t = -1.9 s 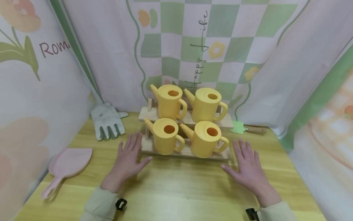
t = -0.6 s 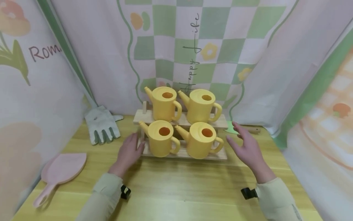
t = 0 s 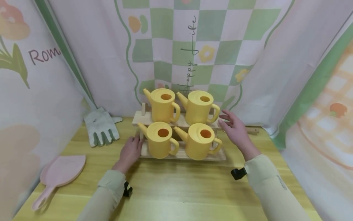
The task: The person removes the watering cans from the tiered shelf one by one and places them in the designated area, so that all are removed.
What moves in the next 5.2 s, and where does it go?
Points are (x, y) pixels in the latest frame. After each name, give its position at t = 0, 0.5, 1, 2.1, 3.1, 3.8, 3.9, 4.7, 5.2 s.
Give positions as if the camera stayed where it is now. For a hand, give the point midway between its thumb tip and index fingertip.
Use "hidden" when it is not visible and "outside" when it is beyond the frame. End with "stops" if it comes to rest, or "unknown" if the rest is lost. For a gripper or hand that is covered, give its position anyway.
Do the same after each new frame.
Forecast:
yellow watering can: (199, 107) (199, 107) (199, 107) (212, 106) (236, 111) (251, 117) (251, 119) (243, 129) (237, 131)
right hand: (227, 115) (223, 112) (222, 113) (236, 113) (262, 121) (277, 129) (277, 131) (266, 139) (259, 139)

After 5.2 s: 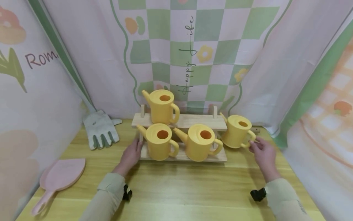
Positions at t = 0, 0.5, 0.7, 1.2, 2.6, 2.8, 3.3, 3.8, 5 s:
yellow watering can: (237, 131) (232, 132) (231, 131) stops
right hand: (260, 139) (255, 139) (253, 139) (252, 140) (256, 129) (251, 126) (236, 120) (215, 116) (190, 111)

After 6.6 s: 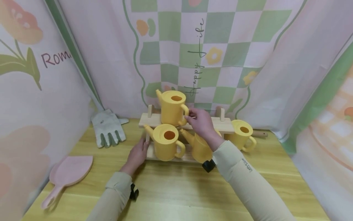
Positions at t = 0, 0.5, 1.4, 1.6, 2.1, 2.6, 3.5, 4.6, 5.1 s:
yellow watering can: (173, 107) (181, 104) (201, 101) (206, 101) (217, 103) (228, 106) (253, 112) (275, 120) (278, 125)
right hand: (192, 115) (202, 111) (225, 108) (230, 108) (242, 110) (254, 114) (280, 123) (299, 133) (301, 137)

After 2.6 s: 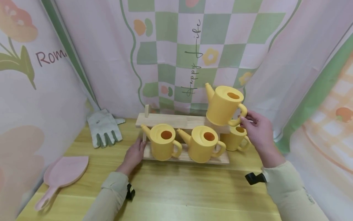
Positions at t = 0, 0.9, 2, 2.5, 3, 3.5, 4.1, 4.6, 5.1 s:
yellow watering can: (224, 106) (249, 112) (269, 120) (273, 124) (273, 129) (270, 135) (265, 139) stops
right hand: (249, 114) (274, 123) (292, 133) (294, 136) (294, 141) (292, 146) (286, 149) stops

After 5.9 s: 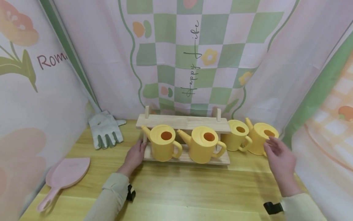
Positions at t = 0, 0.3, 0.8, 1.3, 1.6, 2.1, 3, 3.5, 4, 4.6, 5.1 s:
yellow watering can: (203, 145) (203, 145) (203, 145) (203, 145) (203, 145) (203, 145) (203, 146) (206, 147) (214, 147) (220, 147) (227, 148)
right hand: (274, 140) (259, 142) (244, 146) (233, 149) (231, 149) (229, 149) (229, 151) (233, 153) (241, 155) (249, 156) (256, 159)

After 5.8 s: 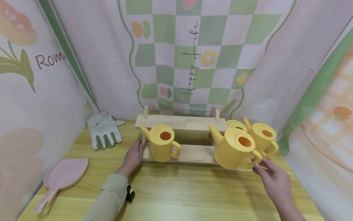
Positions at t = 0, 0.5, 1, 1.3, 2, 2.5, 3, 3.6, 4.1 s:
yellow watering can: (234, 149) (241, 151) (249, 154) (251, 157) (250, 161) (247, 161) (245, 162) stops
right hand: (262, 160) (271, 163) (278, 167) (280, 171) (278, 174) (275, 174) (272, 174) (268, 175) (268, 174)

